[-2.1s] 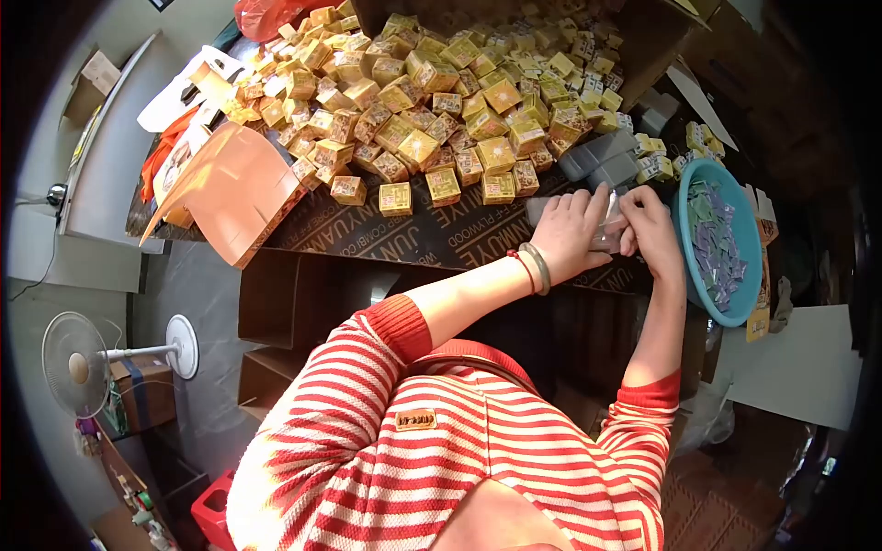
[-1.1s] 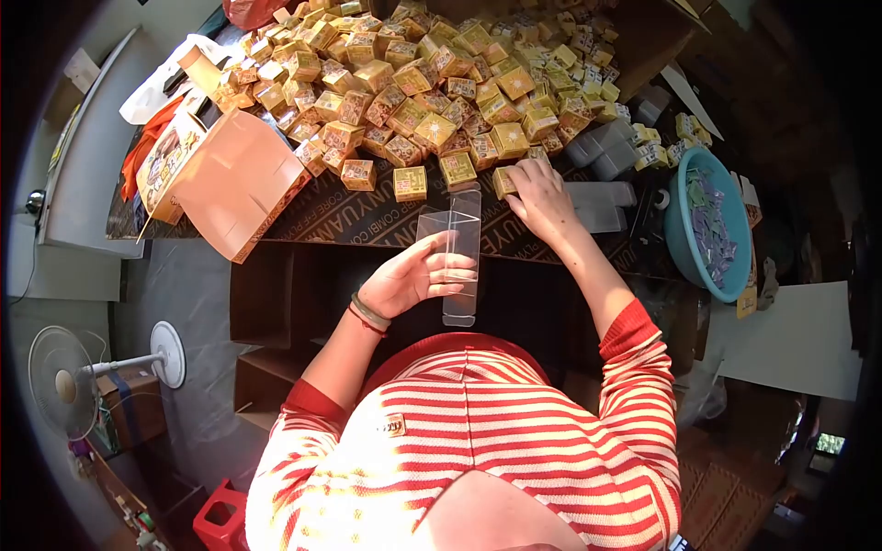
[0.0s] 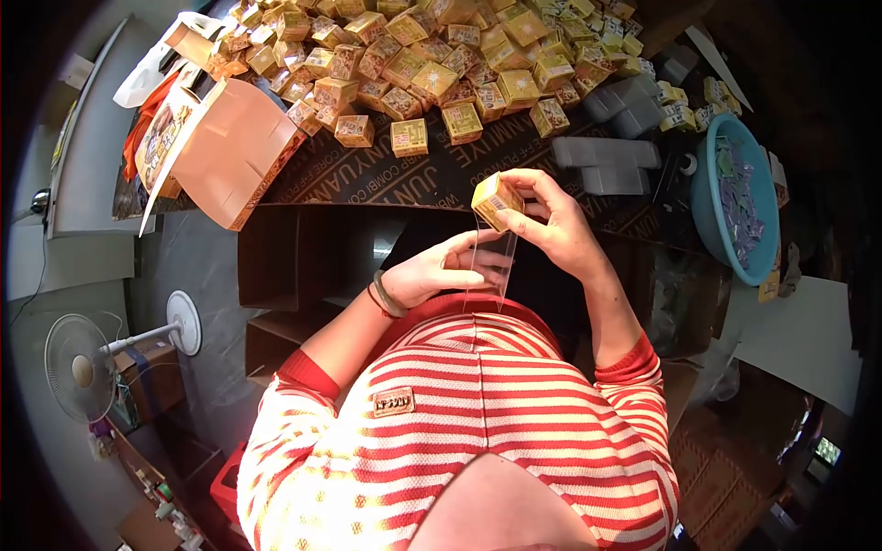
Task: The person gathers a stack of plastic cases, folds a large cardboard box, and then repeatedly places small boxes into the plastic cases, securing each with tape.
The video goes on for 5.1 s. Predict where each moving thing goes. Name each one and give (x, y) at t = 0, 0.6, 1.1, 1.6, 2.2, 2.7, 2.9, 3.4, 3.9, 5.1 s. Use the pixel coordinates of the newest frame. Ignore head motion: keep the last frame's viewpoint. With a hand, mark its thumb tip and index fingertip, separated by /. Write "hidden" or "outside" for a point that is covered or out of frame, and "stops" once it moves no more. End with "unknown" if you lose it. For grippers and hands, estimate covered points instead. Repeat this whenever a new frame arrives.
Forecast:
clear plastic case: (492, 255) (499, 259) (502, 260) (498, 258) (490, 288) (490, 293) (487, 294) (489, 282) (543, 238) (572, 223)
small yellow box: (496, 201) (504, 236) (509, 230) (496, 250) (491, 280) (491, 289) (488, 288) (484, 275) (528, 222) (558, 202)
left hand: (482, 276)/(502, 235) (490, 278)/(495, 234) (492, 259)/(504, 227) (490, 258)/(490, 217) (483, 289)/(482, 256) (488, 276)/(485, 269) (487, 279)/(484, 272) (479, 288)/(487, 265) (528, 234)/(534, 204) (564, 206)/(564, 181)
right hand: (501, 215)/(501, 179) (515, 246)/(498, 218) (520, 240)/(509, 218) (544, 212)/(537, 191) (508, 260)/(494, 254) (502, 273)/(500, 264) (500, 275)/(498, 269) (533, 260)/(538, 233) (670, 202)/(686, 210) (669, 230)/(666, 231)

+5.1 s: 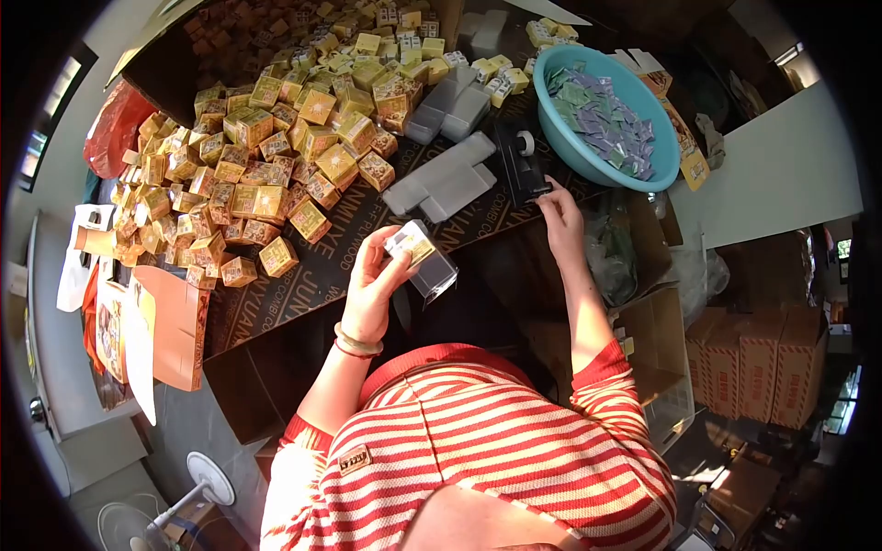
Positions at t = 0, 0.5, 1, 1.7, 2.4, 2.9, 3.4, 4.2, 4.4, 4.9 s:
clear plastic case: (423, 262) (430, 259) (399, 244) (378, 263) (355, 248) (313, 266) (300, 279) (327, 287) (346, 302) (357, 297)
small yellow box: (411, 247) (429, 253) (397, 240) (360, 268) (345, 263) (313, 281) (303, 293) (326, 295) (342, 313) (357, 308)
small pale yellow and white box: hidden hidden hidden hidden hidden (349, 97) (356, 253) (355, 320) (332, 276) (337, 268)
left hand: (405, 254)/(399, 229) (429, 276)/(421, 231) (404, 273)/(403, 233) (358, 277)/(357, 238) (334, 260)/(346, 240) (284, 285)/(322, 256) (286, 301)/(296, 267) (326, 309)/(311, 271) (344, 326)/(330, 284) (352, 318)/(341, 280)
right hand: (543, 198)/(541, 201) (460, 244)/(450, 215) (417, 243)/(415, 215) (378, 269)/(375, 234) (336, 62)/(341, 47) (358, 103)/(333, 77) (377, 253)/(340, 243) (347, 325)/(337, 310) (324, 277)/(312, 259) (339, 280)/(327, 252)

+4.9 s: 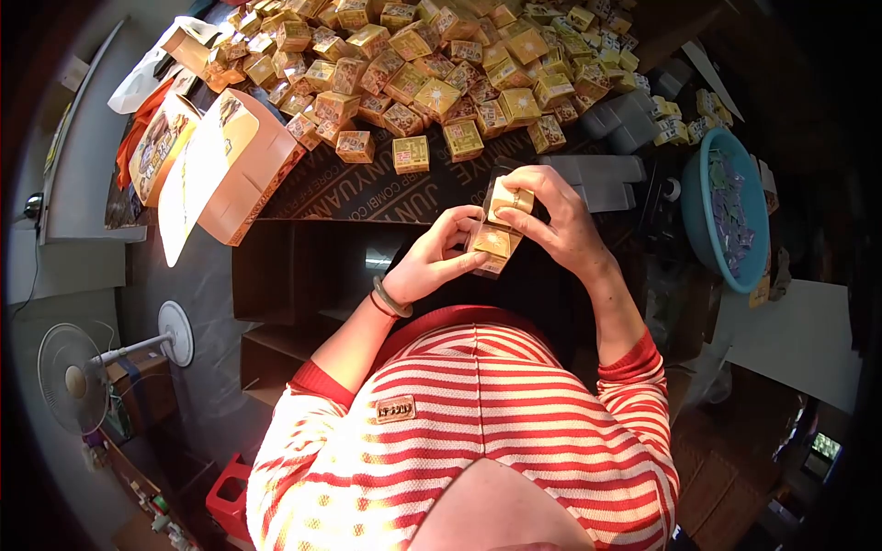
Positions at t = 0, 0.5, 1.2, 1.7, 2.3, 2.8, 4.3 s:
clear plastic case: (496, 238) (495, 240) (494, 306) (493, 314) (504, 311) (498, 306) (477, 231)
small yellow box: (491, 249) (492, 266) (491, 324) (492, 331) (499, 329) (495, 325) (483, 258)
small pale yellow and white box: (510, 202) (495, 234) (494, 298) (493, 309) (504, 306) (498, 299) (475, 224)
left hand: (484, 256)/(484, 214) (486, 255)/(473, 202) (490, 311)/(492, 280) (494, 299)/(491, 290) (491, 312)/(503, 300) (487, 305)/(499, 288) (461, 245)/(473, 209)
right hand: (504, 215)/(509, 182) (527, 223)/(511, 198) (512, 298)/(499, 279) (506, 301)/(501, 284) (679, 226)/(678, 224) (680, 239)/(677, 235) (482, 241)/(483, 215)

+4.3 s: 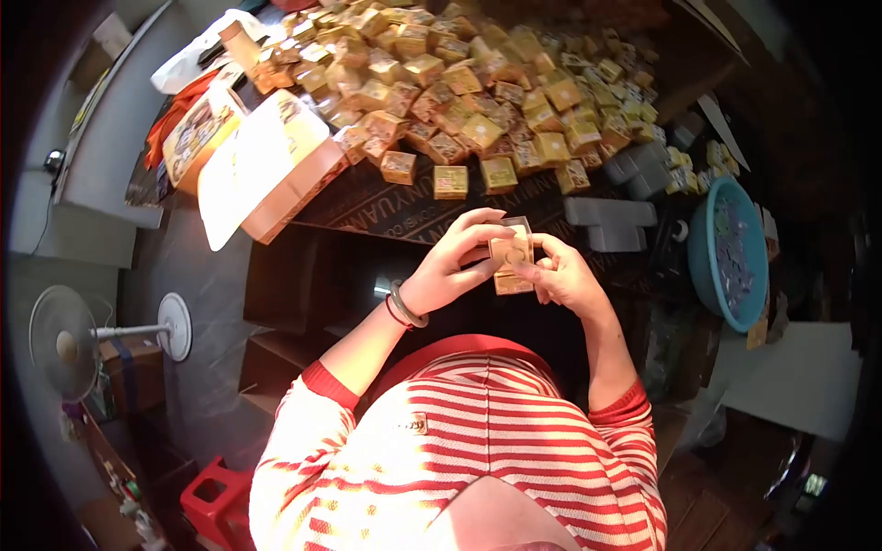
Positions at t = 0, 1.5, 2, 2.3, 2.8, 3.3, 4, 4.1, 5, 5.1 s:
clear plastic case: (511, 256) (238, 183) hidden hidden hidden hidden hidden hidden hidden hidden
small yellow box: (514, 281) (245, 189) hidden hidden hidden hidden hidden hidden hidden hidden
small pale yellow and white box: (510, 249) (232, 179) hidden hidden hidden hidden hidden hidden hidden hidden
clear plastic case: hidden hidden (610, 222) (611, 221) (588, 218) (454, 231) (507, 263) (518, 271) (505, 319) (505, 324)
small yellow box: (498, 174) (498, 174) (498, 174) (498, 174) (498, 174) (500, 185) (518, 240) (526, 251) (507, 309) (506, 313)
left hand: (498, 267)/(513, 235) (232, 184)/(221, 164) (248, 221)/(235, 214) (511, 270)/(518, 241) (580, 244)/(576, 188) (441, 237)/(451, 221) (503, 279)/(504, 244) (515, 284)/(517, 249) (505, 315)/(501, 289) (509, 320)/(508, 294)
right hand: (514, 265)/(515, 244) (369, 195)/(359, 181) (618, 216)/(637, 215) (637, 205)/(643, 212) (597, 186)/(595, 201) (495, 196)/(518, 177) (534, 256)/(519, 226) (543, 260)/(526, 232) (530, 300)/(515, 294) (523, 306)/(516, 295)

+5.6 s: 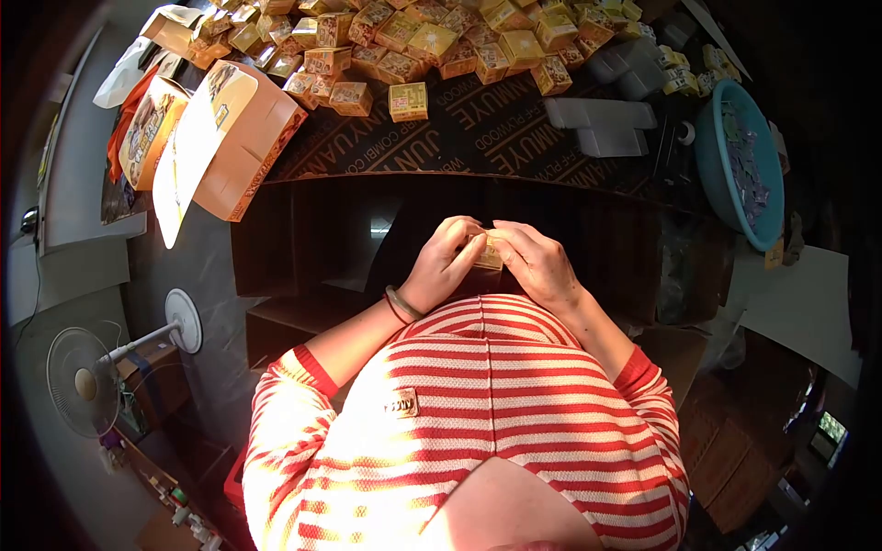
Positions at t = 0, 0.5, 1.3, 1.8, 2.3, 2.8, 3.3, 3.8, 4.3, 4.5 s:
clear plastic case: (485, 259) (483, 263) (491, 253) (550, 205) (577, 212) (608, 180) (580, 140) (514, 196) (471, 165) (456, 158)
small yellow box: (487, 251) (483, 254) (489, 243) (546, 182) (573, 187) (613, 172) (584, 132) (499, 173) (445, 152) (434, 150)
left hand: (483, 239)/(481, 231) (483, 262)/(484, 233) (490, 261)/(491, 214) (538, 202)/(548, 170) (567, 190)/(570, 167) (594, 197)/(622, 149) (567, 159)/(583, 120) (493, 187)/(492, 162) (449, 167)/(448, 133) (433, 153)/(436, 132)
right hand: (500, 244)/(495, 229) (497, 252)/(491, 239) (503, 254)/(490, 231) (685, 160)/(679, 167) (685, 181)/(675, 180) (648, 183)/(638, 155) (589, 145)/(584, 122) (615, 1)/outside outside outside

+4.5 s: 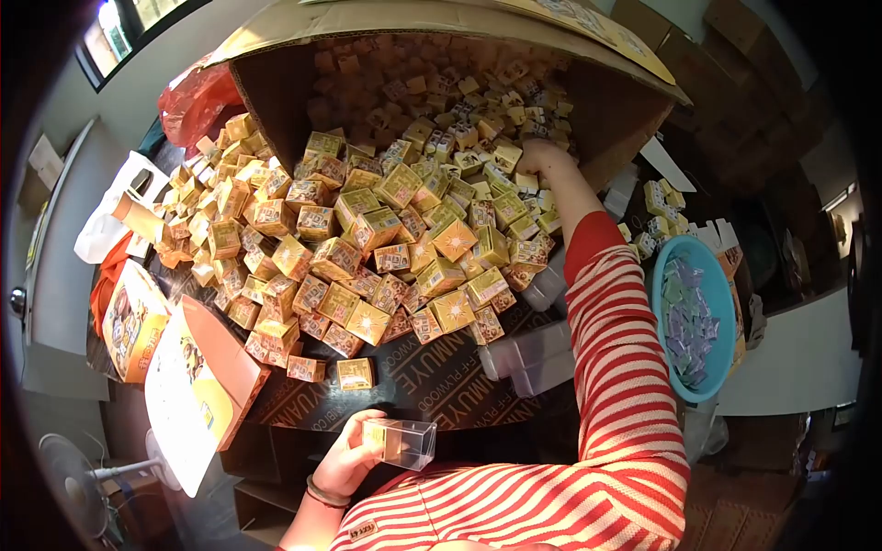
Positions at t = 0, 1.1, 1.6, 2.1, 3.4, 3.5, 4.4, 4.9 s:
clear plastic case: (400, 442) (413, 441) (394, 443) (404, 438) (447, 462) (451, 473) (449, 506) (452, 505)
small yellow box: (380, 438) (402, 452) (393, 457) (401, 450) (445, 483) (449, 493) (450, 517) (451, 519)
small pale yellow and white box: hidden (502, 321) (466, 397) (460, 421) (448, 462) (453, 471) (450, 503) (453, 503)
left hand: (380, 446)/(382, 412) (382, 460)/(401, 422) (382, 457)/(397, 424) (399, 455)/(390, 422) (442, 488)/(415, 438) (448, 498)/(421, 451) (447, 494)/(445, 486) (443, 508)/(452, 496)
right hand: (533, 170)/(536, 164) (524, 315)/(508, 300) (465, 386)/(479, 397) (456, 423)/(456, 392) (486, 436)/(474, 418) (480, 450)/(459, 436) (459, 496)/(453, 483) (527, 460)/(533, 436)

